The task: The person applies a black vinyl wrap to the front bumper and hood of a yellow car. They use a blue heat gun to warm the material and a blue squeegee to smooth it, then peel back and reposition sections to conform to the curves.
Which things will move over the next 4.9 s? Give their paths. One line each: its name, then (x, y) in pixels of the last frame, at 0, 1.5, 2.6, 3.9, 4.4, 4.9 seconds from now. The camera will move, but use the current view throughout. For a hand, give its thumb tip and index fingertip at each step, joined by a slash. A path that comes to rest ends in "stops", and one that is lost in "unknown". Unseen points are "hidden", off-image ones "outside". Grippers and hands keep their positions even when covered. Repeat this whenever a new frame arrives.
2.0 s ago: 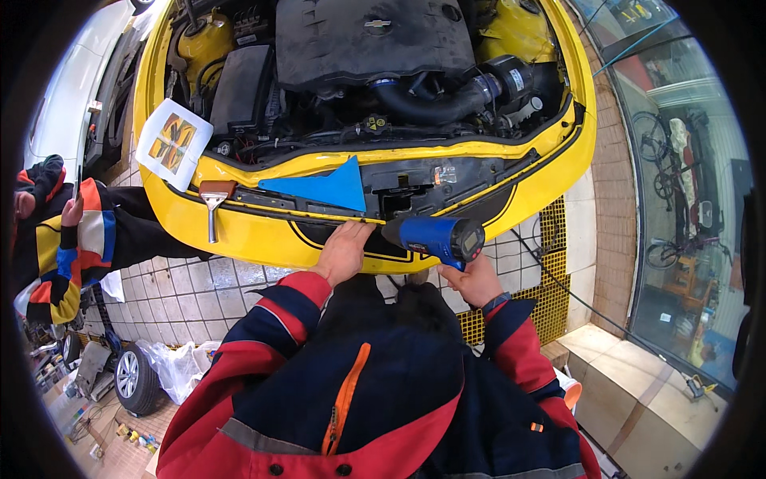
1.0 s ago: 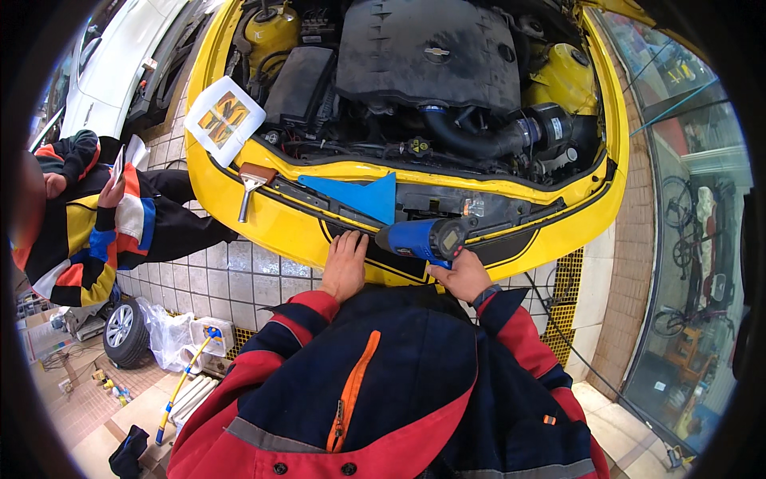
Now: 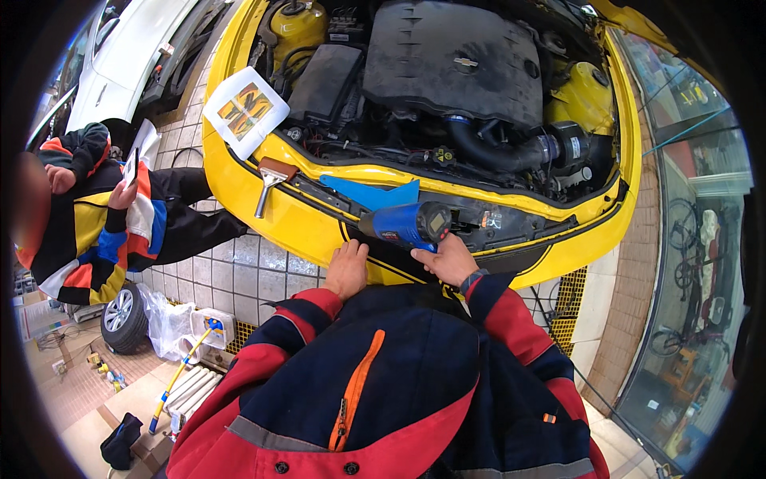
blue heat gun: (407, 224) (422, 236) (443, 248) (480, 262) (491, 264) (552, 301)
left hand: (363, 263)/(364, 253) (365, 264)/(364, 253) (368, 263)/(367, 253) (371, 264)/(368, 254) (397, 270)/(404, 252) (424, 277)/(436, 260)
right hand: (414, 255)/(420, 243) (429, 263)/(433, 246) (445, 276)/(449, 256) (479, 291)/(481, 281) (489, 290)/(492, 287) (534, 319)/(535, 319)

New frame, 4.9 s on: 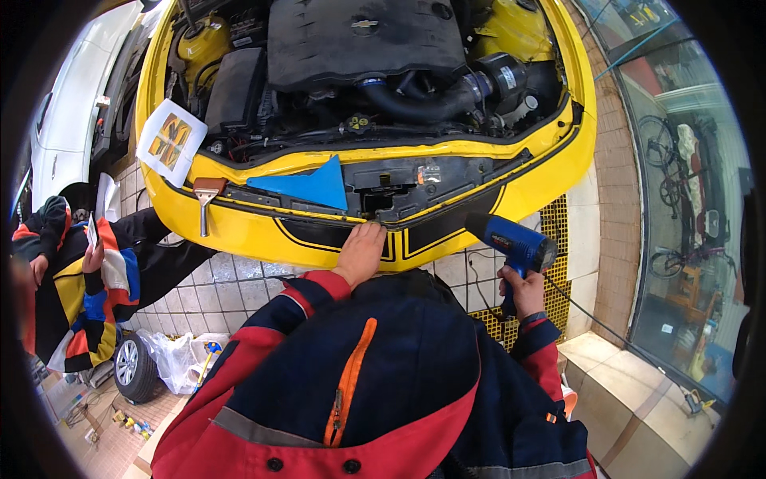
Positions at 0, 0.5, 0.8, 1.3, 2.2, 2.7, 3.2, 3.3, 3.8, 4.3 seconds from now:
blue heat gun: (518, 245) (526, 264) (522, 262) (412, 208) (399, 209) (518, 269) (516, 293) (518, 295) (527, 319) (509, 320)
left hand: (376, 251)/(384, 231) (368, 245)/(377, 228) (379, 244)/(380, 235) (336, 252)/(336, 224) (282, 239)/(287, 217) (300, 239)/(308, 221) (307, 236)/(314, 221) (305, 234)/(313, 220) (327, 234)/(332, 218) (369, 255)/(357, 216)
right hand: (502, 269)/(503, 269) (513, 289)/(514, 288) (509, 288)/(509, 287) (416, 243)/(420, 238) (399, 243)/(404, 235) (503, 294)/(504, 292) (500, 312)/(501, 310) (503, 313)/(503, 312) (513, 333)/(510, 334) (496, 335)/(499, 333)

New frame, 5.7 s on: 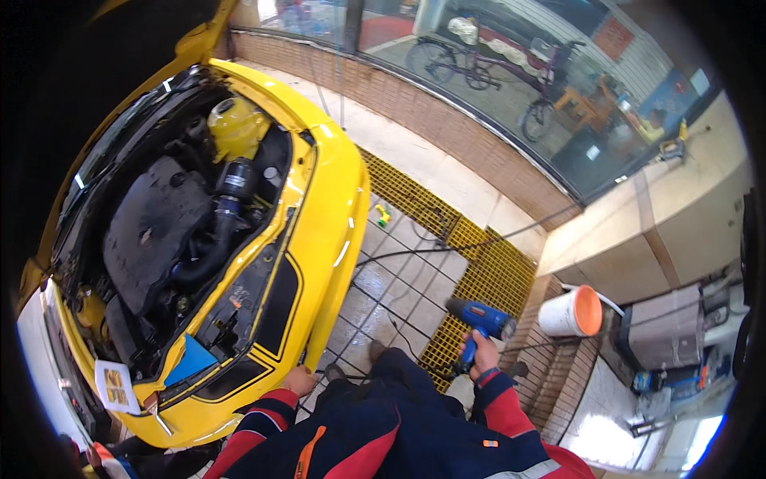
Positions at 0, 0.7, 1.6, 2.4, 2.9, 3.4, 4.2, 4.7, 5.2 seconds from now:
blue heat gun: (483, 320) (482, 248) (448, 160) (455, 164) (459, 193) (467, 218) (489, 270) (465, 225) (355, 237)
left hand: (319, 377)/(309, 375) (393, 322)/(383, 326) (372, 184)/(387, 193) (394, 220)/(404, 224) (385, 242)/(394, 246) (413, 286)/(397, 294) (346, 317)/(334, 319) (315, 293)/(289, 286) (318, 286)/(293, 279)
right hand: (475, 330)/(469, 333) (479, 252)/(473, 257) (468, 174)/(454, 173) (476, 174)/(464, 178) (468, 196)/(469, 203) (475, 229)/(474, 224) (498, 280)/(498, 274) (484, 240)/(476, 238) (385, 241)/(378, 240)

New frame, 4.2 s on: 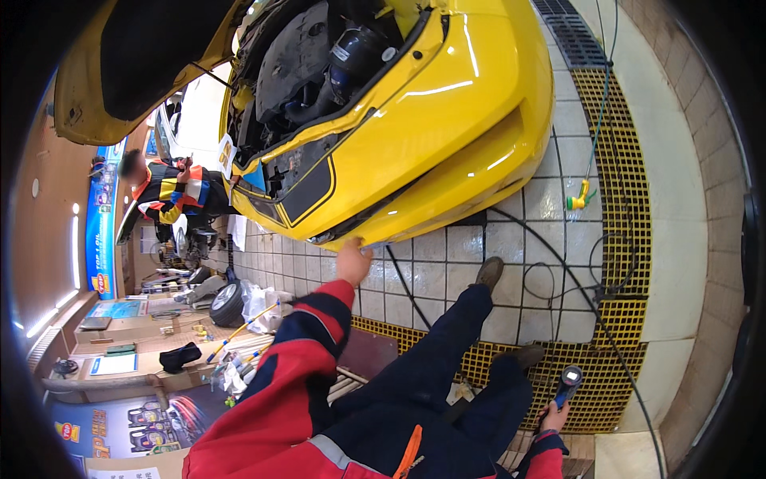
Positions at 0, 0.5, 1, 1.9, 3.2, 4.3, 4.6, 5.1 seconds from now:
blue heat gun: (567, 383) (579, 331) (380, 199) (462, 202) (531, 313) (378, 195) (372, 190) (366, 190)
left hand: (370, 250)/(363, 240) (353, 207)/(336, 184) (355, 206)/(339, 181) (348, 195)/(336, 168) (386, 328)/(379, 336) (350, 193)/(356, 193) (353, 194)/(358, 191) (348, 199)/(352, 193)
right hand: (553, 402)/(566, 396) (555, 377)/(566, 359) (383, 238)/(385, 228) (451, 260)/(462, 227) (504, 357)/(531, 338) (368, 241)/(381, 215) (359, 235)/(373, 204) (351, 227)/(371, 200)

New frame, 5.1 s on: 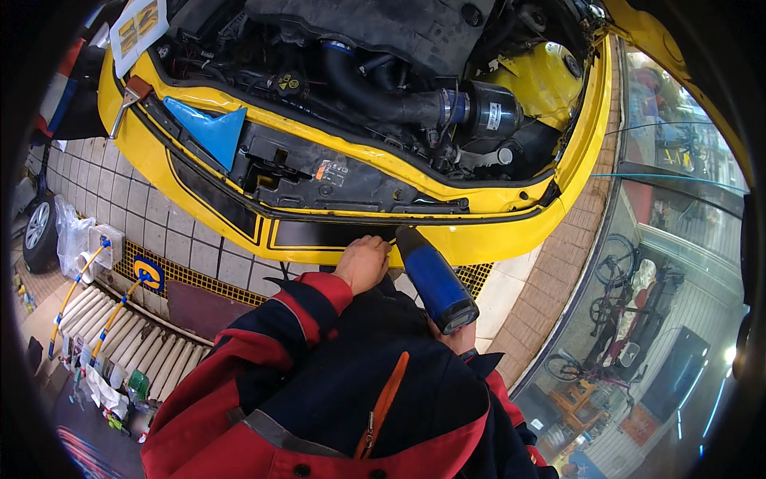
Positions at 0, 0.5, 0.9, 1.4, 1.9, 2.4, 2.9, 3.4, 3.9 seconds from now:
blue heat gun: (436, 283) (469, 290) (477, 292) (484, 313) (485, 327) (482, 360) (554, 443) (612, 456) (571, 334)
left hand: (386, 259)/(387, 250) (390, 252)/(402, 228) (391, 240)/(398, 216) (368, 227)/(376, 209) (369, 218)/(365, 214) (347, 191)/(345, 185) (408, 279)/(396, 265) (467, 265)/(457, 259) (505, 252)/(497, 245)
right hand: (425, 318)/(440, 296) (449, 321)/(464, 306) (458, 320)/(472, 308) (469, 335)/(477, 325) (471, 345)/(473, 340) (474, 359)/(469, 356) (553, 446)/(551, 438) (620, 453)/(622, 451) (569, 334)/(564, 333)

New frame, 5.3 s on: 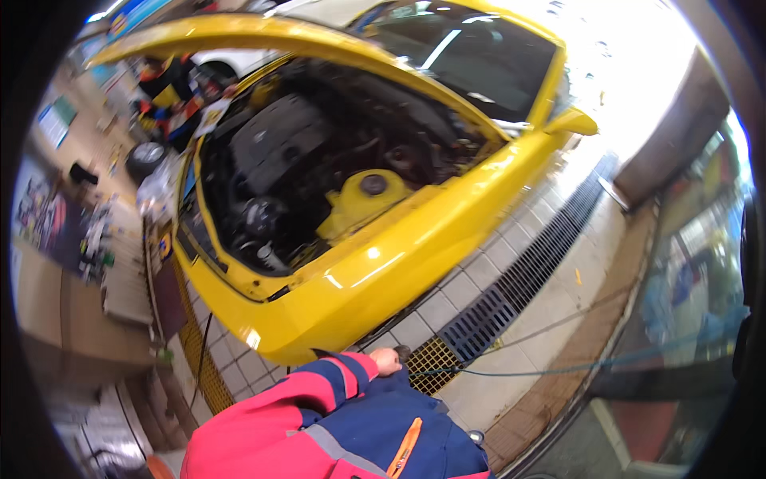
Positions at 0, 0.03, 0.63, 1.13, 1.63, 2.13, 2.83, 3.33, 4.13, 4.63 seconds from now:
blue heat gun: hidden hidden hidden hidden (291, 446) (241, 366) (246, 309) (239, 281) (256, 278) (237, 276)
left hand: (398, 370)/(394, 368) (398, 365)/(394, 363) (331, 452)/(325, 455) (301, 421)/(295, 417) (262, 428)/(258, 417) (245, 380)/(245, 356) (246, 311)/(249, 297) (235, 291)/(245, 280) (253, 288)/(262, 269) (276, 260)/(269, 250)
right hand: (449, 448)/(451, 449) (451, 446)/(454, 445) (457, 407)/(459, 405) (460, 428)/(462, 426) (459, 418)/(461, 416) (446, 386)/(448, 381) (438, 355)/(438, 346) (445, 371)/(449, 368) (441, 371)/(445, 368) (433, 344)/(435, 342)

